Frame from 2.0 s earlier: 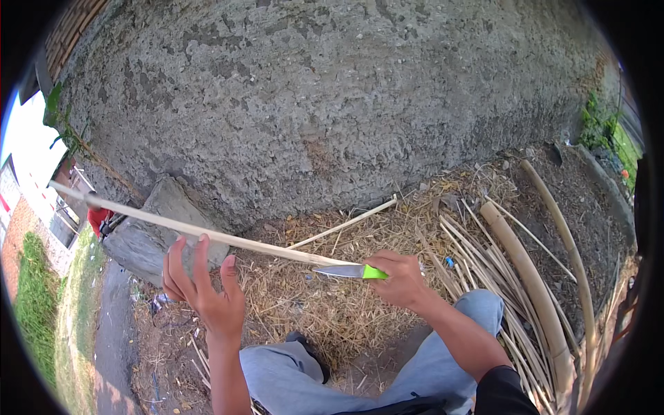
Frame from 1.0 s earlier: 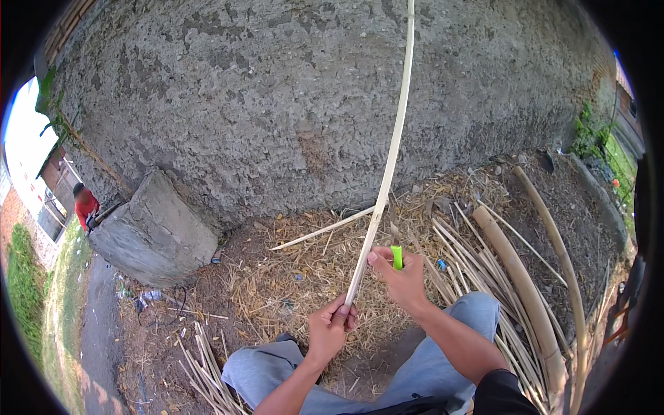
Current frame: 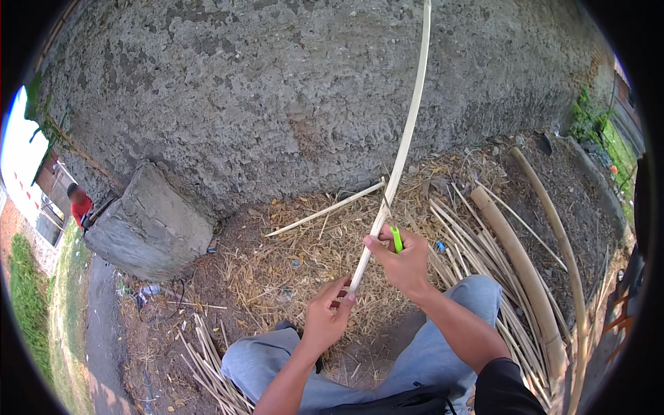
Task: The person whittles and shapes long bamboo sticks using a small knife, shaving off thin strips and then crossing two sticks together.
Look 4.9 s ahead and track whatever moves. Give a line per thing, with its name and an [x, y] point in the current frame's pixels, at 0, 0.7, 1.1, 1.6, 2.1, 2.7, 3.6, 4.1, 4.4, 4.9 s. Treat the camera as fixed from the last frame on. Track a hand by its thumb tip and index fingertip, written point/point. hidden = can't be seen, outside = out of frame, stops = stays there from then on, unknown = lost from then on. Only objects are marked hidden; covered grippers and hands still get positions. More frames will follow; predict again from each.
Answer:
long pale bamboo strip: [408, 135] [395, 129] [408, 125] [414, 133] [362, 137] [363, 133] [388, 157] [393, 185] [409, 208] [386, 217]
small green-handled knife: [394, 228] [383, 247] [370, 261] [365, 264] [371, 246] [360, 247] [394, 212] [419, 189] [452, 169] [479, 152]
left hand: [355, 294]/[353, 282] [347, 283]/[338, 268] [351, 287]/[345, 279] [342, 281]/[346, 284] [331, 288]/[348, 302] [324, 298]/[332, 308] [335, 314]/[341, 325] [322, 360]/[327, 374] [311, 395]/[312, 407] outside
right hand: [370, 240]/[373, 240] [361, 256]/[361, 247] [349, 269]/[349, 264] [360, 269]/[363, 256] [375, 253]/[377, 240] [360, 256]/[368, 245] [393, 217]/[400, 211] [418, 195]/[421, 190] [453, 174]/[453, 173] [482, 154]/[477, 163]

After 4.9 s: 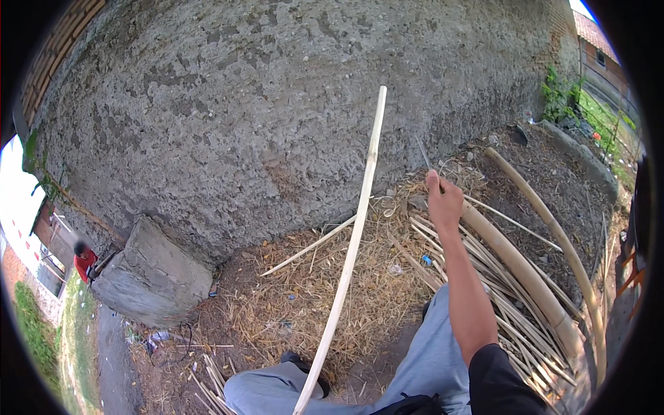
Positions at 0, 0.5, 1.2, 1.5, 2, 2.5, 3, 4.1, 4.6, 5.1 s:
long pale bamboo strip: [354, 244] [356, 262] [356, 267] [347, 270] [316, 271] [304, 263] [300, 264] [334, 258] [334, 267] [340, 271]
small green-handled knife: [431, 169] [394, 206] [388, 204] [438, 190] [333, 271] [314, 342] [311, 326] [349, 250] [356, 229] [383, 198]
left hand: outside outside outside outside outside [293, 414]/outside [302, 404]/outside outside outside unknown
right hand: [432, 171]/[432, 179] [371, 218]/[377, 205] [375, 217]/[374, 219] [420, 195]/[419, 193] [338, 279]/[339, 271] [321, 350]/[320, 335] [317, 333]/[318, 322] [349, 258]/[353, 250] [355, 233]/[361, 229] [377, 203]/[373, 217]

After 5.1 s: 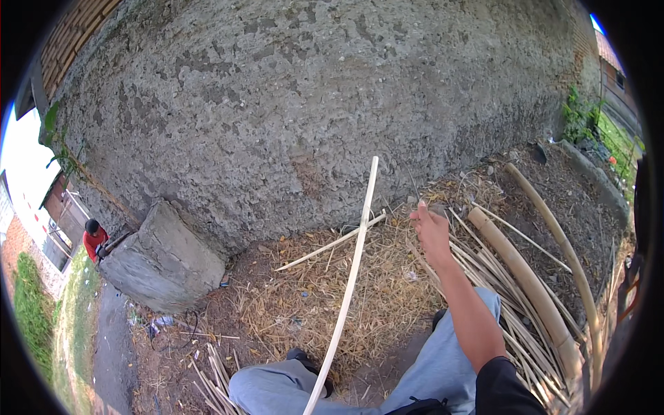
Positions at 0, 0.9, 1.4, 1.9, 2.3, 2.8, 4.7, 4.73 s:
long pale bamboo strip: [370, 269] [384, 278] [386, 280] [387, 280] [387, 279] [369, 281] [379, 257] [378, 258]
small green-handled knife: [420, 201] [426, 218] [424, 216] [424, 218] [416, 216] [426, 205] [410, 233] [410, 233]
right hand: [414, 205]/[409, 219] [404, 228]/[405, 234] [408, 224]/[406, 232] [409, 226]/[406, 231] [413, 222]/[417, 223] [418, 214]/[409, 222] [385, 245]/[384, 250] [386, 244]/[385, 249]

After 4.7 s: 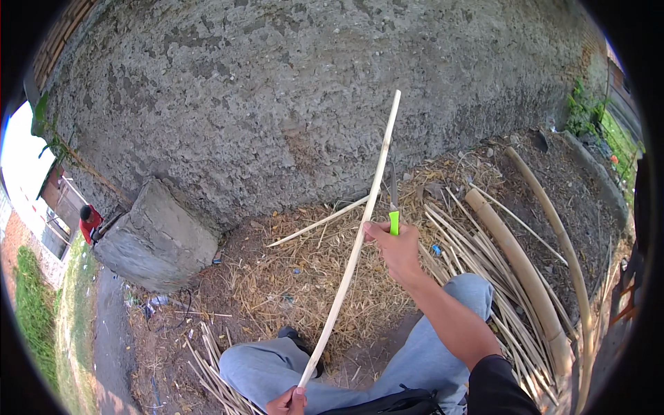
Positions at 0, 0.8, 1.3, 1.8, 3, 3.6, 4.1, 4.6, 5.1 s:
long pale bamboo strip: [360, 239] [360, 238] [361, 237] [307, 233] [315, 244] [325, 251] [342, 265] [317, 244] [300, 221]
small green-handled knife: [394, 213] [392, 210] [385, 209] [370, 226] [340, 243] [349, 232] [385, 190] [343, 253] [337, 277]
left hand: [298, 390]/[304, 400] [295, 390]/[302, 399] [299, 388]/[306, 395] [290, 382]/[301, 396] [289, 400]/[296, 408] outside outside [279, 397]/[291, 410] [300, 371]/[310, 379]
right hand: [368, 225]/[367, 229] [371, 221]/[368, 225] [372, 222]/[369, 233] [365, 243]/[375, 233] [339, 262]/[345, 255] [353, 241]/[360, 235] [387, 195]/[390, 204] [346, 261]/[349, 258] [334, 297]/[338, 286]

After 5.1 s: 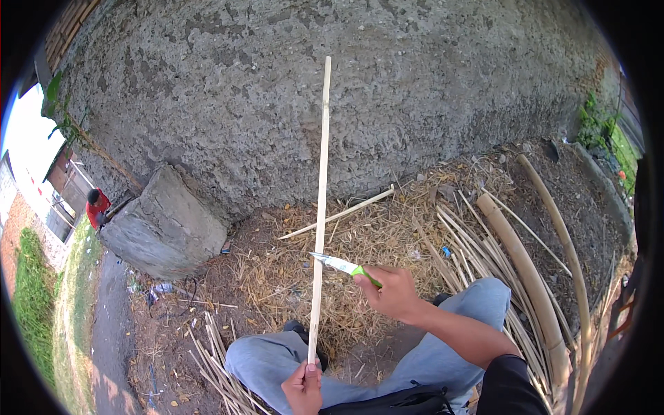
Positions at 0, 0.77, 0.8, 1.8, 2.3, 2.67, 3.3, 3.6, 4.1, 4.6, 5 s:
long pale bamboo strip: [322, 213] [336, 211] [338, 210] [356, 226] [356, 246] [358, 256] [356, 270] [344, 260] [351, 265] [348, 259] [348, 258]
small green-handled knife: [357, 271] [343, 279] [338, 296] [356, 270] [386, 215] [387, 217] [384, 233] [367, 255] [368, 242] [376, 234] [378, 229]
left hand: [312, 365]/[321, 373] [309, 369]/[309, 366] [309, 369]/[309, 366] [289, 403]/[292, 406] outside outside outside outside outside stops
right hand: [353, 291]/[357, 280] [346, 289]/[354, 283] [341, 303]/[349, 296] [368, 265]/[374, 257] [383, 231]/[389, 226] [388, 225]/[394, 220] [388, 230]/[399, 235] [369, 264]/[377, 259] [371, 251]/[377, 244] [374, 248]/[380, 242] [382, 237]/[387, 231]

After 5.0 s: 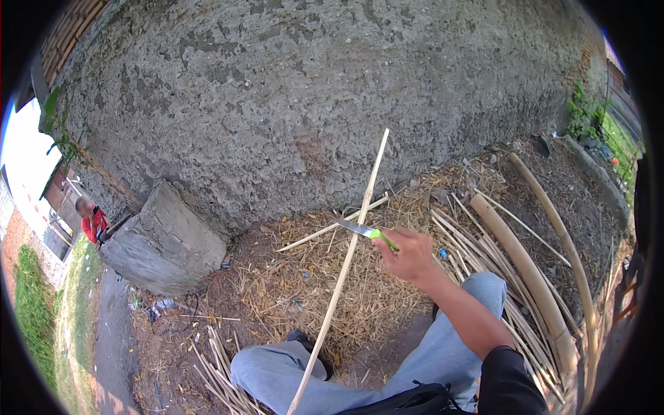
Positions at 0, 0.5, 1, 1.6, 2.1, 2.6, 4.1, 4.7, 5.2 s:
long pale bamboo strip: [345, 265] [335, 265] [346, 273] [350, 265] [376, 264] [375, 266] [321, 286] [324, 340] [327, 348]
small green-handled knife: [372, 233] [357, 257] [369, 234] [377, 231] [413, 215] [413, 216] [380, 234] [363, 269] [372, 252]
left hand: outside outside outside outside outside outside [303, 324]/[300, 310] [311, 387]/[313, 382] [309, 400]/[308, 397]
right hand: [376, 240]/[381, 234] [371, 246]/[376, 241] [377, 238]/[382, 232] [383, 238]/[390, 235] [395, 225]/[393, 229] [397, 226]/[391, 235] [384, 241]/[385, 234] [366, 277]/[368, 269] [371, 263]/[375, 258]

